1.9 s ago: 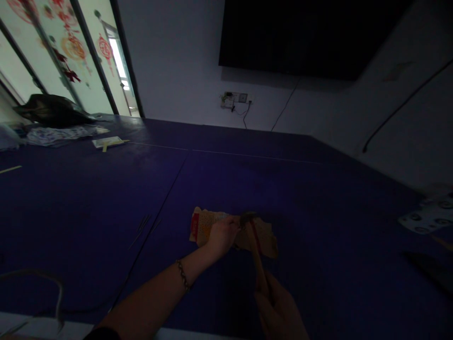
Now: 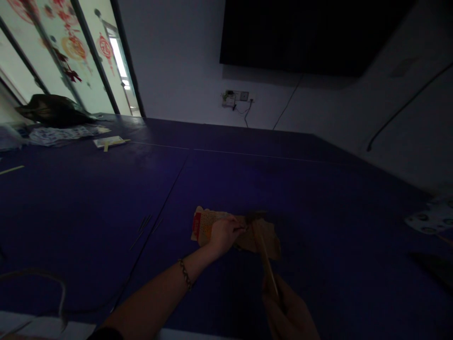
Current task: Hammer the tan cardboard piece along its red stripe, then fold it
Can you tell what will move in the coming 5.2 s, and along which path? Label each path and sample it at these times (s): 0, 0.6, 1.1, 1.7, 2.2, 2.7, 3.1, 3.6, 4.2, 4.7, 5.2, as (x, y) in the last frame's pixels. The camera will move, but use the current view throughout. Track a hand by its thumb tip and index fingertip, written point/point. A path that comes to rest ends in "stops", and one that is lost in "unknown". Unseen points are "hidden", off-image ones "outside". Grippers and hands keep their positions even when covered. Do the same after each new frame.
wooden-handled hammer: (263, 250) (262, 251) (282, 252) (288, 253) (279, 252) (277, 255) (273, 257) (273, 255) (273, 255) (271, 254) (259, 251)
small metal nail: hidden hidden hidden hidden (155, 219) (183, 210) (231, 219) (237, 223) stops
left hand: (244, 230)/(243, 230) (244, 230)/(242, 230) (242, 233)/(240, 217) (196, 216)/(200, 213) (156, 226)/(155, 228) (182, 212)/(183, 213) (230, 221)/(228, 221) (235, 226)/(235, 225) (235, 228)/(237, 225) stops
right hand: (261, 292)/(258, 291) (263, 292)/(262, 293) (271, 277)/(272, 271) (278, 275)/(278, 275) (271, 275)/(270, 273) (268, 276)/(267, 274) (263, 275)/(265, 275) (265, 276)/(265, 276) (267, 277)/(266, 279) (264, 292)/(264, 281) (251, 294)/(249, 292)

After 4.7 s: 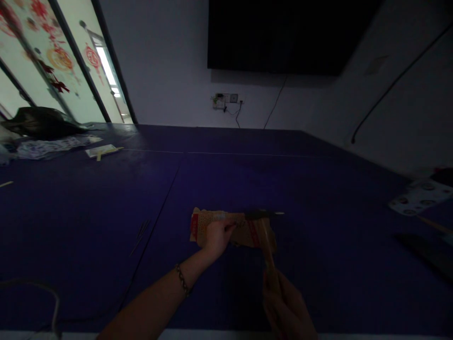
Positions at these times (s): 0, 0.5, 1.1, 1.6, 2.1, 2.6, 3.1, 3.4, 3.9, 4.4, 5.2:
wooden-handled hammer: (268, 248) (256, 247) (255, 247) (248, 250) (255, 249) (254, 249) (263, 251) (281, 253) (284, 256) (287, 256) (284, 254)
left hand: (233, 227)/(236, 224) (234, 228)/(237, 225) (233, 228)/(237, 225) (233, 228)/(236, 225) (234, 228)/(238, 224) (235, 227)/(238, 225) (235, 226)/(237, 224) (236, 229)/(236, 219) (233, 225)/(224, 210) (160, 230)/(161, 232) (137, 244)/(137, 247)
right hand: (264, 285)/(263, 275) (251, 288)/(249, 287) (251, 285)/(249, 282) (249, 286)/(248, 287) (251, 286)/(249, 287) (253, 285)/(253, 288) (260, 284)/(259, 287) (272, 286)/(272, 277) (281, 285)/(279, 282) (287, 285)/(288, 286) (289, 286)/(289, 283)

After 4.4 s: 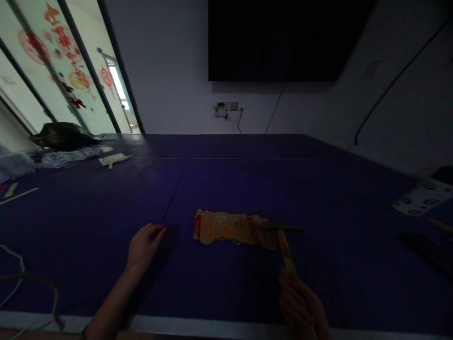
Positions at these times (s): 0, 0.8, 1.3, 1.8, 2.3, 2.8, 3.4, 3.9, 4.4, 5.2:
wooden-handled hammer: (287, 254) (283, 252) (283, 257) (283, 256) (283, 255) (283, 254) (255, 246) (253, 246) (246, 250) (250, 248)
small metal nail: hidden hidden (145, 240) (188, 225) (232, 223) (235, 225) stops
left hand: (166, 229)/(167, 231) (145, 242)/(145, 245) (146, 247)/(143, 250) (188, 225)/(189, 224) (232, 222)/(235, 226) (234, 226)/(238, 229) stops
right hand: (286, 282)/(287, 283) (288, 283)/(288, 280) (286, 281)/(288, 282) (285, 282)/(287, 282) (286, 283)/(287, 279) (288, 285)/(287, 281) (253, 273)/(255, 262) (250, 282)/(247, 279) (248, 283)/(245, 276) (248, 284)/(245, 282)

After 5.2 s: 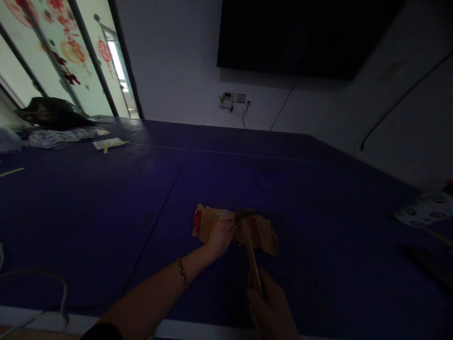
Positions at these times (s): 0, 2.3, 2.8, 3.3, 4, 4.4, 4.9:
wooden-handled hammer: (251, 250) (306, 266) (306, 266) (305, 267) (305, 266) (304, 264) (258, 245)
small metal nail: hidden hidden (137, 226) (177, 225) (232, 224) stops
right hand: (247, 288)/(244, 285) (305, 288)/(312, 295) (303, 288)/(314, 295) (302, 285)/(312, 293) (305, 286)/(312, 294) (295, 289)/(296, 292) (248, 278)/(251, 275)

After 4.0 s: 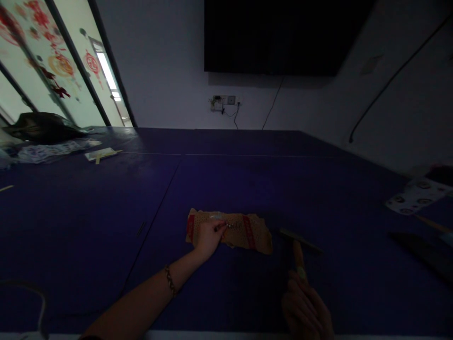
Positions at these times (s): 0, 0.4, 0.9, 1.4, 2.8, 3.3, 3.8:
wooden-handled hammer: (299, 263) (298, 261) (251, 245) (239, 252) (238, 254) (240, 252) hidden
right hand: (300, 283)/(307, 290) (290, 286)/(292, 289) (243, 280)/(246, 276) (236, 284)/(235, 283) (234, 287)/(232, 291) (233, 288)/(232, 285) unknown

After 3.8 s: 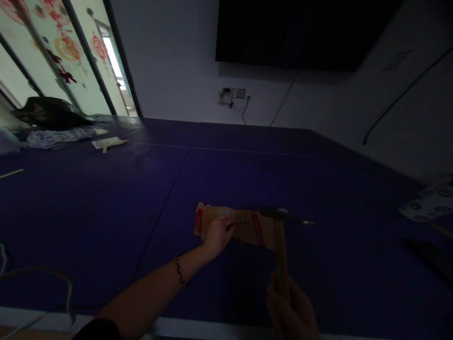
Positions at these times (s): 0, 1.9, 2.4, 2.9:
small metal nail: hidden (151, 218) (149, 211) (226, 216)
left hand: (233, 226)/(239, 226) (150, 218)/(147, 224) (156, 211)/(151, 218) (228, 218)/(228, 224)

